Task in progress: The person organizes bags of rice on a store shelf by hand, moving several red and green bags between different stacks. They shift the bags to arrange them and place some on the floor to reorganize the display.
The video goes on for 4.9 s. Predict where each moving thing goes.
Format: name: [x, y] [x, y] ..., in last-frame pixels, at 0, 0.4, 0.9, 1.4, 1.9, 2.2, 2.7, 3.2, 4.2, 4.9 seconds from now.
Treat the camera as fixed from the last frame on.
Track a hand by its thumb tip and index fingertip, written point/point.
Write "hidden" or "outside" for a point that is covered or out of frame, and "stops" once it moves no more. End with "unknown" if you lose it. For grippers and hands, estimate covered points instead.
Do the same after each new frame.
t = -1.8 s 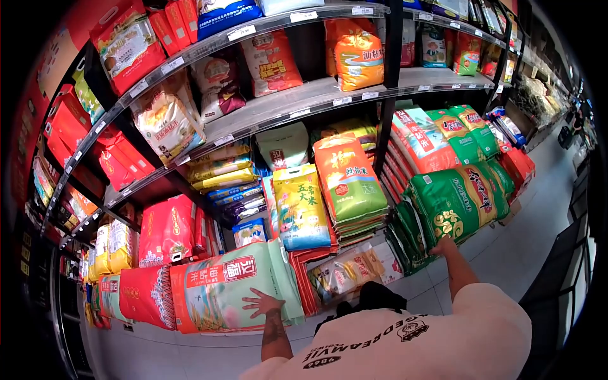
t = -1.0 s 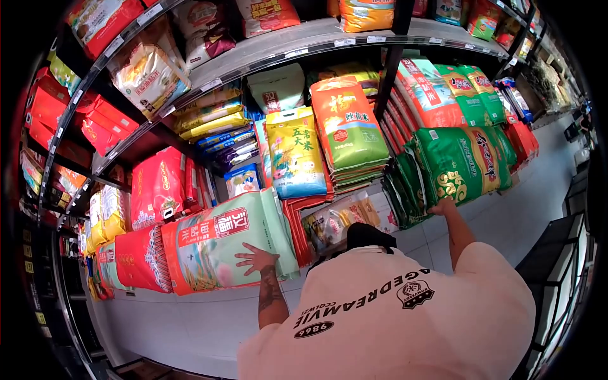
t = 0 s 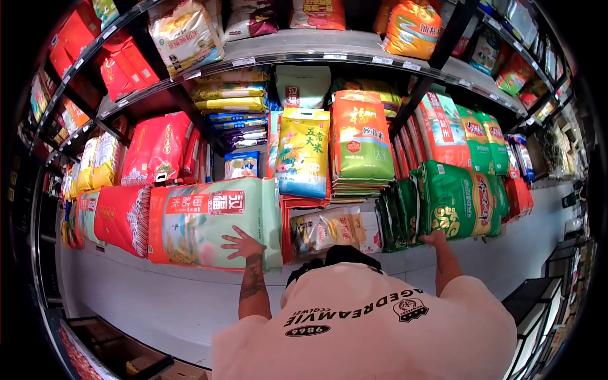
right hand: [419, 238]/[434, 233] [418, 240]/[435, 231] [419, 239]/[436, 231] [419, 241]/[433, 233] [419, 240]/[434, 233] [419, 240]/[435, 233] [419, 240]/[437, 231] [420, 240]/[434, 232] [364, 275]/[368, 277] [229, 280]/[230, 265]

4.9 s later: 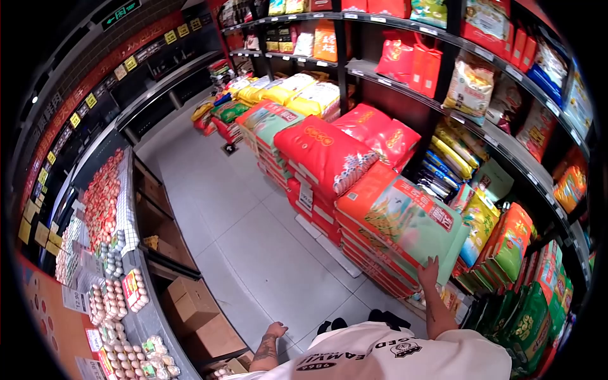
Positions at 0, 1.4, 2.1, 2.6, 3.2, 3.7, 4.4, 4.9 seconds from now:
left hand: [288, 328]/[282, 325] [296, 193]/[293, 190] [305, 146]/[303, 159] [306, 145]/[296, 152] [315, 151]/[307, 133] [320, 147]/[310, 130] [318, 151]/[318, 155] [318, 147]/[316, 150]
right hand: [420, 267]/[430, 257] [393, 186]/[404, 181] [378, 204]/[408, 216] [379, 205]/[411, 214] [366, 203]/[398, 207] [367, 201]/[400, 205] [386, 208]/[386, 211] [386, 217]/[387, 217]

